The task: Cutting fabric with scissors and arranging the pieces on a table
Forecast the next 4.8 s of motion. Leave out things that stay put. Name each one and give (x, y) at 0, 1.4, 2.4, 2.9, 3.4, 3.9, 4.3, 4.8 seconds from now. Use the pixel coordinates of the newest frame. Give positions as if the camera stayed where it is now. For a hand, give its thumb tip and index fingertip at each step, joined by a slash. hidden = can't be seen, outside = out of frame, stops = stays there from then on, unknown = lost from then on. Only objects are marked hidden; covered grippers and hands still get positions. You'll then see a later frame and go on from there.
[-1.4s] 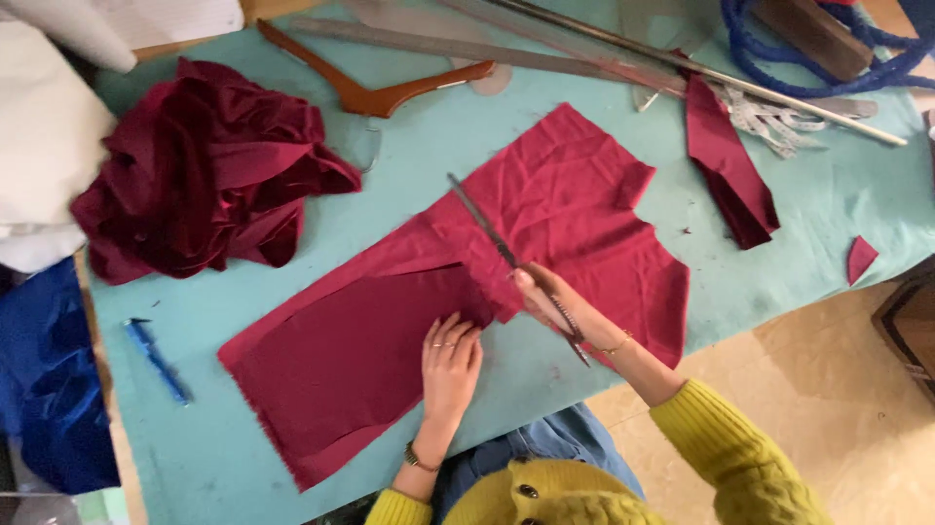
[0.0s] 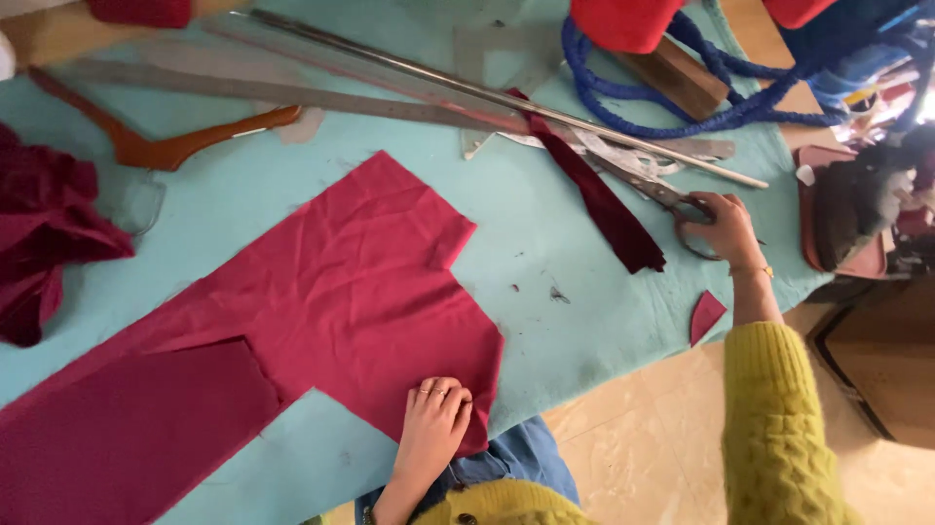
crimson cut bodice fabric piece: (373, 292) (373, 292) (373, 292) (373, 292) (374, 321) (491, 165) (452, 257) (395, 293)
long dark red fabric offcut: (599, 197) (439, 400) hidden hidden hidden hidden hidden hidden
left hand: (469, 404)/(466, 403) (333, 459)/(380, 419) outside (407, 498)/(404, 475) (480, 404)/(481, 394) (326, 278)/(322, 281) (299, 310)/(299, 304) (481, 317)/(464, 282)
right hand: (683, 227)/(689, 192) (363, 431)/(372, 427) (365, 446)/(358, 407) (480, 256)/(481, 237) (411, 199)/(425, 192) (624, 89)/(641, 77) (596, 300)/(602, 288) (496, 291)/(499, 279)

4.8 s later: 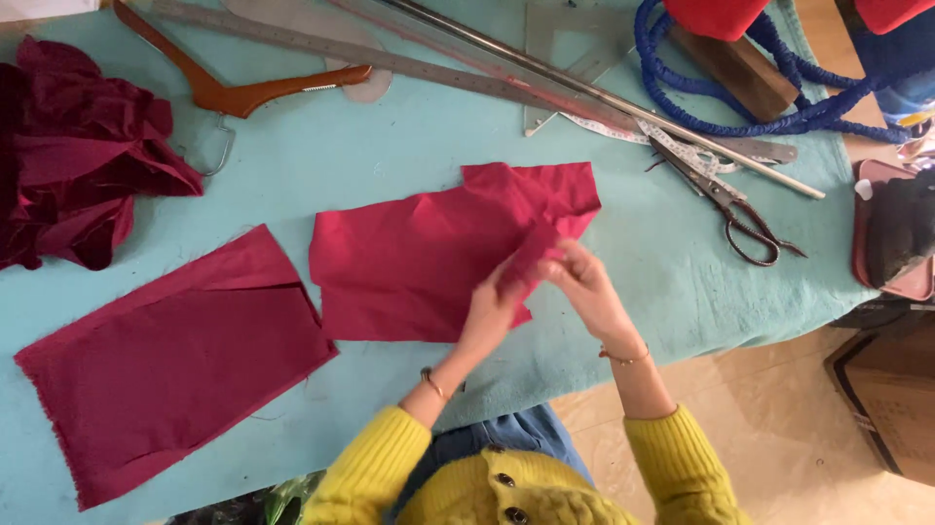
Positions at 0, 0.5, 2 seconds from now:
crimson cut bodice fabric piece: (446, 255) (442, 253) (469, 280)
left hand: (524, 290)/(510, 254) (523, 264)/(512, 272) (504, 344)/(511, 338)
right hand: (545, 264)/(549, 253) (583, 251)/(586, 252) (668, 169)/(663, 165)

